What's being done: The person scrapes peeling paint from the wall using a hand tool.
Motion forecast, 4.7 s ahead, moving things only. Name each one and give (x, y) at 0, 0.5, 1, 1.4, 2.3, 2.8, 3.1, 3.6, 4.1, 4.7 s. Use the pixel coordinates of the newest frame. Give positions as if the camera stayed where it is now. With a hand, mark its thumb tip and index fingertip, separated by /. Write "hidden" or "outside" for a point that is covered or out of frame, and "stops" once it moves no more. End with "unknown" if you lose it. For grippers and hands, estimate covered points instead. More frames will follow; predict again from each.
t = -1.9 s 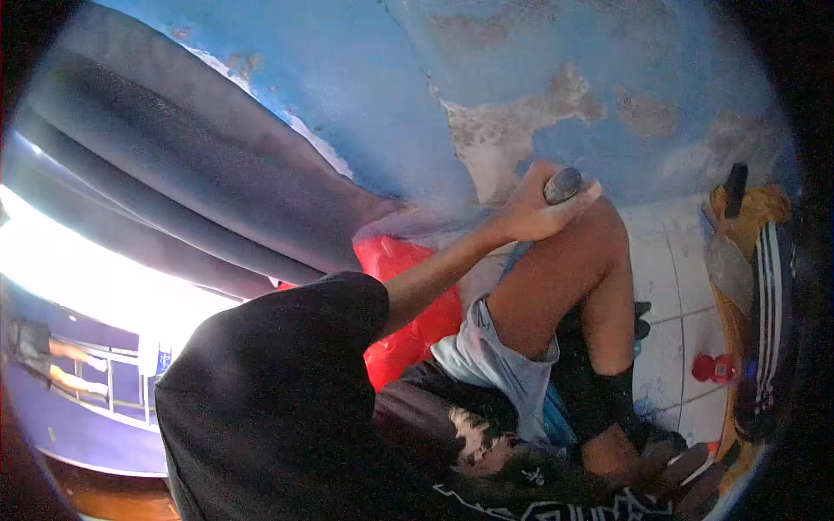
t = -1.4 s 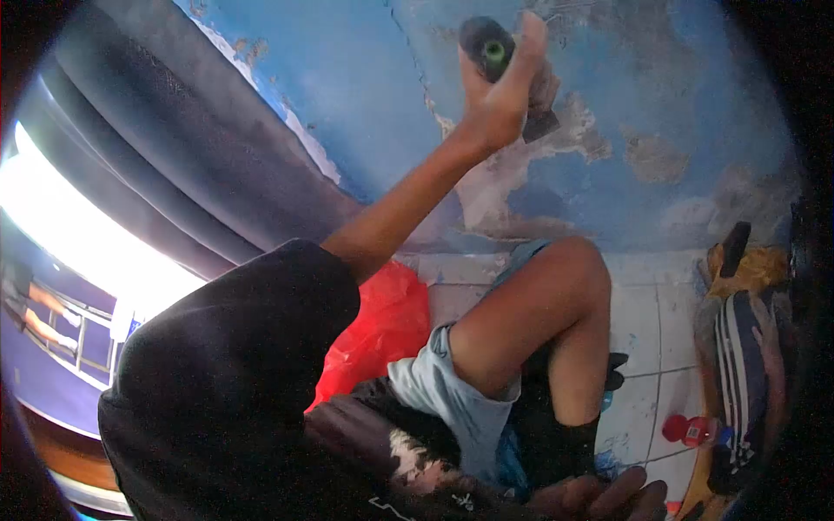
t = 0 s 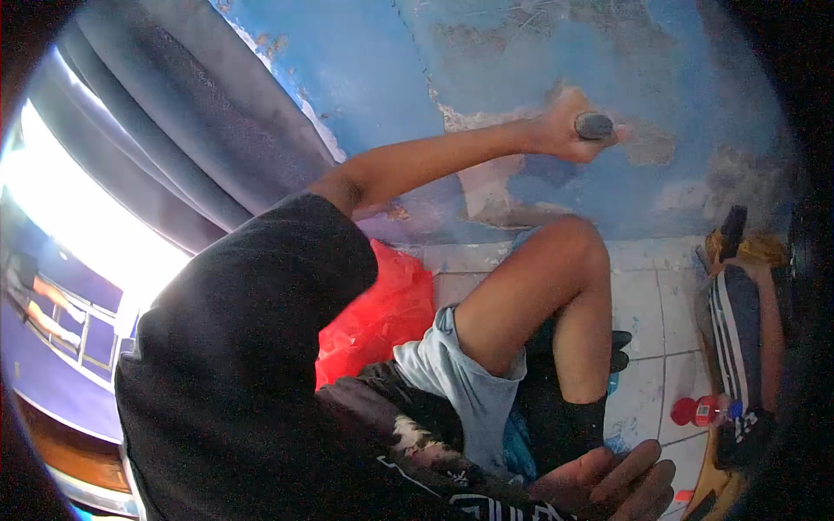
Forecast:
paint scraper with dark handle: (593, 126) (604, 130) (616, 124) (601, 110) (584, 127) (574, 122) (572, 128) (581, 150) (576, 133) (594, 160)
left hand: (617, 133)/(587, 134) (622, 142)/(588, 140) (627, 141)/(601, 129) (624, 134)/(590, 131) (607, 137)/(580, 136) (596, 121)/(575, 129) (592, 129)/(566, 138) (594, 162)/(572, 164) (598, 145)/(579, 147) (589, 182)/(598, 169)
right hand: outside outside outside outside outside outside (593, 498)/(602, 487) (654, 437)/(654, 436) (650, 442)/(653, 436) (641, 435)/(646, 429)

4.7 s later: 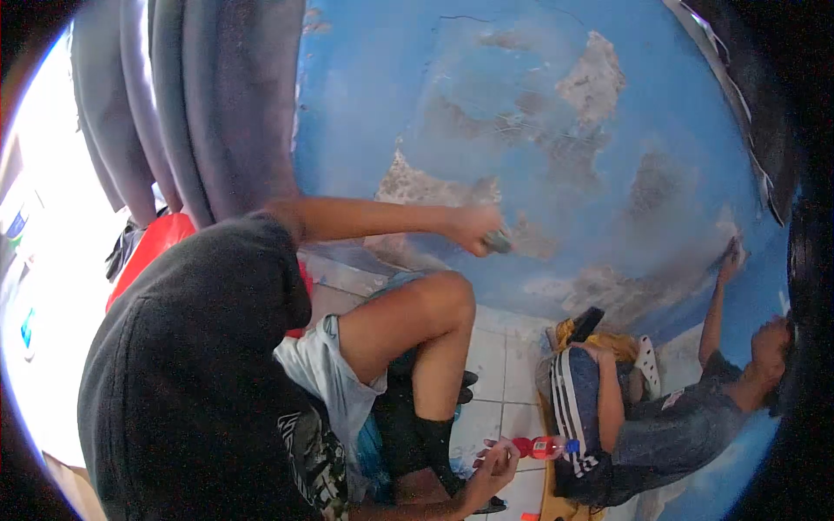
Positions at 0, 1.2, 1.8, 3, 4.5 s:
paint scraper with dark handle: (496, 241) (494, 214) (520, 219) (544, 231) (546, 233)
left hand: (487, 255)/(496, 248) (507, 219)/(489, 211) (530, 236)/(518, 239) (559, 242)/(533, 238) (561, 248)/(532, 242)
right hand: (495, 445)/(498, 443) (476, 425)/(479, 422) (478, 430)/(476, 428) (478, 438)/(478, 439) (477, 436)/(477, 438)

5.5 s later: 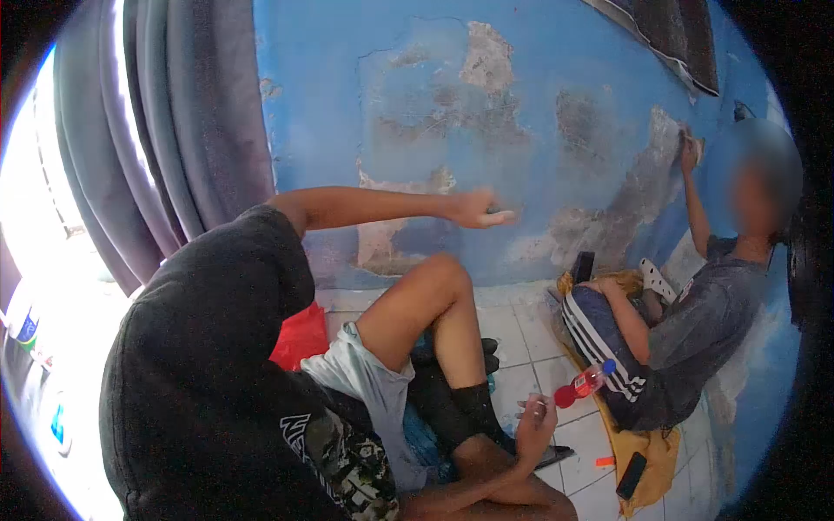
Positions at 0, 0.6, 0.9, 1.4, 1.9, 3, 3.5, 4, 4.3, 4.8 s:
paint scraper with dark handle: (495, 208) (483, 250) (437, 207) (403, 209) (413, 221) (419, 185) (384, 182) (396, 178) (396, 184) (403, 189)
left hand: (509, 219)/(491, 221) (494, 264)/(477, 250) (456, 219)/(448, 214) (419, 211)/(411, 217) (424, 223)/(417, 223) (424, 181)/(416, 195) (403, 176)/(394, 195) (405, 170)/(396, 192) (412, 176)/(408, 197) (420, 178)/(413, 204)
right hand: (529, 399)/(530, 398) (525, 395)/(525, 394) (538, 397)/(547, 393) (711, 349)/(748, 275) (634, 251)/(639, 208) (480, 314)/(493, 301) (439, 323)/(454, 308) (405, 371)/(417, 356) (386, 373)/(397, 358) (383, 369)/(388, 355)

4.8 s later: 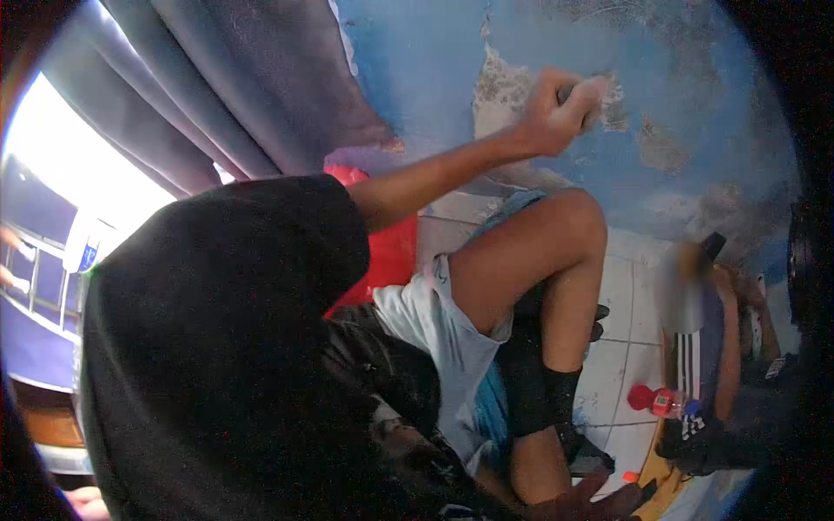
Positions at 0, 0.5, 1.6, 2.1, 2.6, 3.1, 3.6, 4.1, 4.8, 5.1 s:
paint scraper with dark handle: (569, 94) (608, 72) (618, 94) (619, 109) (606, 98) (603, 92) (582, 96) (580, 87) (588, 97) (587, 100)
left hand: (604, 86)/(581, 122) (637, 76)/(603, 91) (646, 113)/(619, 121) (642, 116)/(610, 115) (633, 110)/(603, 113) (633, 105)/(601, 114) (609, 104)/(580, 112) (603, 90)/(582, 106) (613, 102)/(590, 110) (613, 109)/(592, 113)
right hand: (477, 431)/(491, 392) (604, 381)/(598, 354) (603, 355)/(602, 353) stops

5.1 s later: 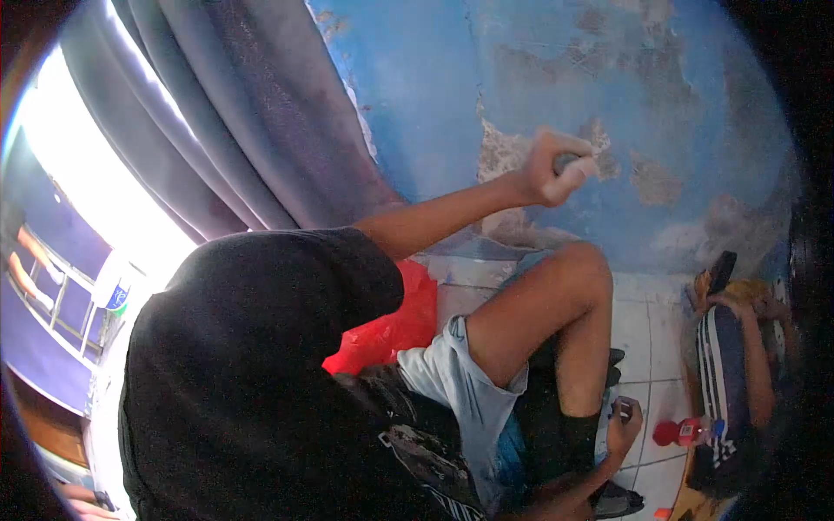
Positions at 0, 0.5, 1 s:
paint scraper with dark handle: (566, 163) (560, 165) (551, 174)
left hand: (587, 166)/(573, 173) (579, 160)/(564, 174) (568, 170)/(558, 183)

